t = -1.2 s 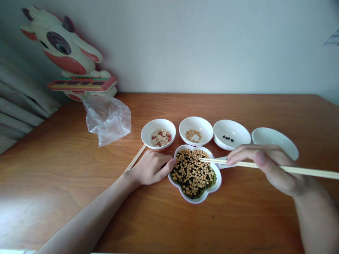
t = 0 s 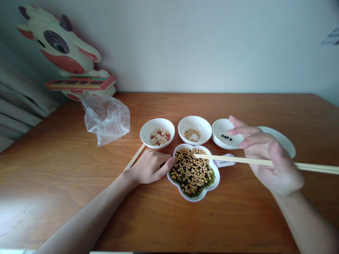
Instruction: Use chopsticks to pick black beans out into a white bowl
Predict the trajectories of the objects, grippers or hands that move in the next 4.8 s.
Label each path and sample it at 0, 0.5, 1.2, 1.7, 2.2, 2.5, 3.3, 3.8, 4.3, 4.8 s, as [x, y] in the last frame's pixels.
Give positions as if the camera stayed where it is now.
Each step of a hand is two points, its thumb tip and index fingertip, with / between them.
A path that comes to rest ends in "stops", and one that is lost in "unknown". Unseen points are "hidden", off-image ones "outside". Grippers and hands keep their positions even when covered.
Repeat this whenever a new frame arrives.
pair of light wooden chopsticks: [265, 162] [259, 167] [255, 168] [253, 172] [255, 169] [262, 158] [266, 159] [255, 150] [261, 147] [258, 150]
right hand: [272, 144]/[241, 149] [258, 150]/[256, 141] [256, 151]/[256, 115] [253, 155]/[268, 113] [258, 151]/[267, 108] [263, 135]/[224, 152] [269, 143]/[234, 168] [252, 129]/[228, 158] [252, 129]/[239, 151] [253, 129]/[233, 157]

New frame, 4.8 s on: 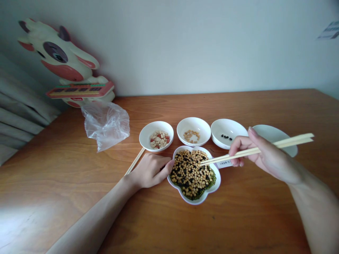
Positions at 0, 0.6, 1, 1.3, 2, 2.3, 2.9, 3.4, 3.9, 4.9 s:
pair of light wooden chopsticks: [257, 150] [242, 150] [245, 149] [250, 148] [262, 155] [256, 154] [259, 153] [261, 156] [261, 162] [259, 159]
right hand: [251, 129]/[233, 158] [246, 127]/[226, 158] [245, 126]/[229, 155] [241, 134]/[239, 153] [226, 148]/[229, 162] [223, 147]/[225, 165] [222, 145]/[221, 165] [220, 146]/[215, 163] [219, 147]/[214, 167] [221, 144]/[212, 167]

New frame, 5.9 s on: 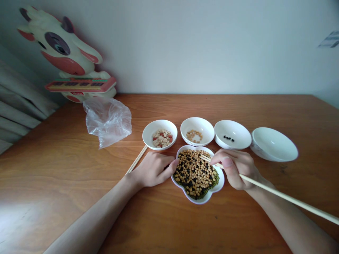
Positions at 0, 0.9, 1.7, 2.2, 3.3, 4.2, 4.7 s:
pair of light wooden chopsticks: [269, 189] [265, 176] [259, 171] [258, 169] [262, 160] [255, 164] [261, 162]
right hand: [223, 159]/[212, 168] [226, 154]/[212, 164] [219, 151]/[213, 164] [221, 150]/[212, 163] [220, 144]/[213, 158] [222, 146]/[211, 162] [228, 144]/[214, 162]

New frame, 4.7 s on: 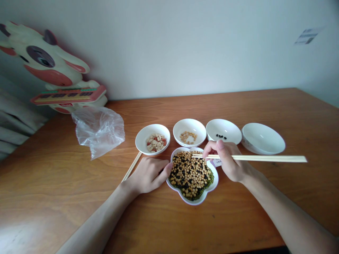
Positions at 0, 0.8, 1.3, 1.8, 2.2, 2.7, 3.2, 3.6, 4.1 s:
pair of light wooden chopsticks: [249, 157] [251, 156] [266, 159] [249, 157] [252, 157] [248, 158] [246, 157] [246, 157] [244, 158]
right hand: [218, 143]/[207, 161] [219, 142]/[207, 161] [231, 142]/[212, 160] [217, 146]/[209, 162] [221, 144]/[209, 162] [215, 146]/[206, 162] [214, 145]/[207, 162] [218, 142]/[209, 160] [215, 144]/[206, 160]

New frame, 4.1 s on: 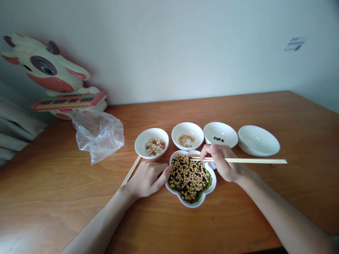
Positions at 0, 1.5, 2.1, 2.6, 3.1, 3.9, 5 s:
pair of light wooden chopsticks: [238, 160] [251, 171] [275, 141] [246, 167] [225, 181] [238, 168] [235, 171]
right hand: [211, 147]/[204, 163] [217, 156]/[205, 166] [283, 118]/[240, 135] [208, 153]/[204, 168] [198, 166]/[193, 178] [206, 160]/[203, 180] [202, 163]/[200, 181]

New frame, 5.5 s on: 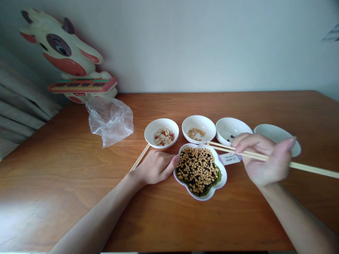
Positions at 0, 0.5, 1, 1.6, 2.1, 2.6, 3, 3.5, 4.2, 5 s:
pair of light wooden chopsticks: [272, 160] [279, 160] [255, 174] [260, 171] [254, 170] [285, 155] [282, 176] [256, 166] [258, 163] [254, 168]
right hand: [294, 135]/[239, 155] [266, 137]/[229, 158] [221, 158]/[209, 171] [227, 153]/[211, 168] [220, 155]/[209, 170] [289, 130]/[237, 139] [249, 156]/[223, 165] [226, 147]/[214, 159] [229, 145]/[215, 161] [220, 148]/[212, 161]

